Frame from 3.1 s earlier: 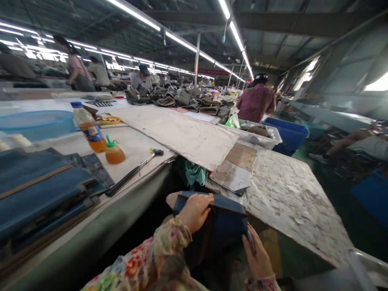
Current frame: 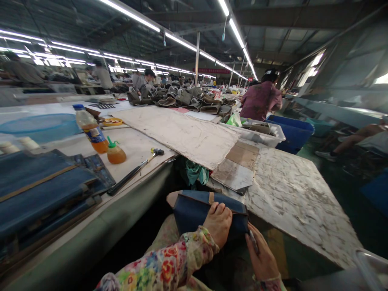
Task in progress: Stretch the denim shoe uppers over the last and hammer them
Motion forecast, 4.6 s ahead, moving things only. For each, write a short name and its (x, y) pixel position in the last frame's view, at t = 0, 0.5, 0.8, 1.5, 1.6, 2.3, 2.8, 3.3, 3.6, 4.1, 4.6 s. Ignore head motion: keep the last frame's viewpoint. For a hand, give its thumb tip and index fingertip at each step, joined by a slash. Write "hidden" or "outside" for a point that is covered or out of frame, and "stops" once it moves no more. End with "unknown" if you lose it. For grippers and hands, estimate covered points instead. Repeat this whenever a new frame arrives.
small silver metal hand tool: (254, 241) (261, 242) (269, 238) (240, 215) (234, 215) (218, 209) (217, 210) (215, 210) (214, 207) (223, 211) (203, 205)
left hand: (230, 220)/(232, 212) (243, 226)/(245, 217) (249, 228)/(248, 216) (232, 222)/(233, 213) (229, 220)/(230, 211) (205, 221)/(211, 209) (208, 211)/(207, 207) (208, 216)/(211, 210) (211, 215)/(212, 210) (201, 213)/(204, 205) (196, 212)/(200, 204)
right hand: (248, 239)/(246, 226) (254, 238)/(253, 223) (262, 236)/(263, 222) (243, 223)/(239, 214) (237, 221)/(233, 213) (222, 218)/(217, 208) (220, 214)/(214, 208) (219, 215)/(213, 208) (217, 211)/(212, 205) (228, 219)/(222, 211) (206, 209)/(201, 205)

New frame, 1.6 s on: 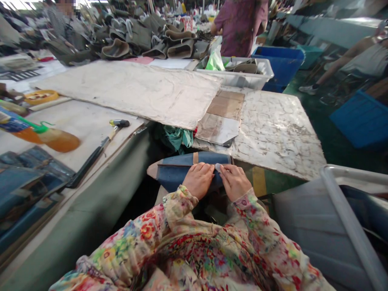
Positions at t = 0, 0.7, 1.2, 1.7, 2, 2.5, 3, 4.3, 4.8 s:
small silver metal hand tool: (219, 169) (203, 169) (202, 170) (200, 170) (199, 167) (209, 168) (187, 168) (195, 170) (200, 171)
left hand: (214, 175)/(215, 167) (191, 182)/(195, 170) (192, 173)/(192, 169) (194, 177)/(196, 170) (196, 176)/(197, 171) (185, 177)/(188, 169) (181, 177)/(184, 168) (184, 177)/(187, 168) (192, 175)/(198, 169)
right hand: (223, 174)/(219, 167) (207, 175)/(202, 168) (205, 172)/(199, 168) (204, 173)/(198, 169) (202, 170)/(197, 166) (213, 175)/(208, 169) (191, 172)/(185, 168) (201, 176)/(195, 170) (204, 175)/(198, 170)

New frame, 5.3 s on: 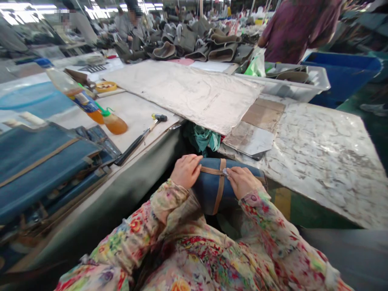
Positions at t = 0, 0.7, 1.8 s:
black-handled hammer: (143, 137) (169, 146) (196, 173)
small silver metal hand tool: (226, 172) (234, 180) (237, 185)
left hand: (199, 166)/(202, 157) (161, 163)/(159, 167) (179, 196)/(181, 187)
right hand: (229, 177)/(225, 171) (237, 188)/(233, 179) (242, 194)/(237, 183)

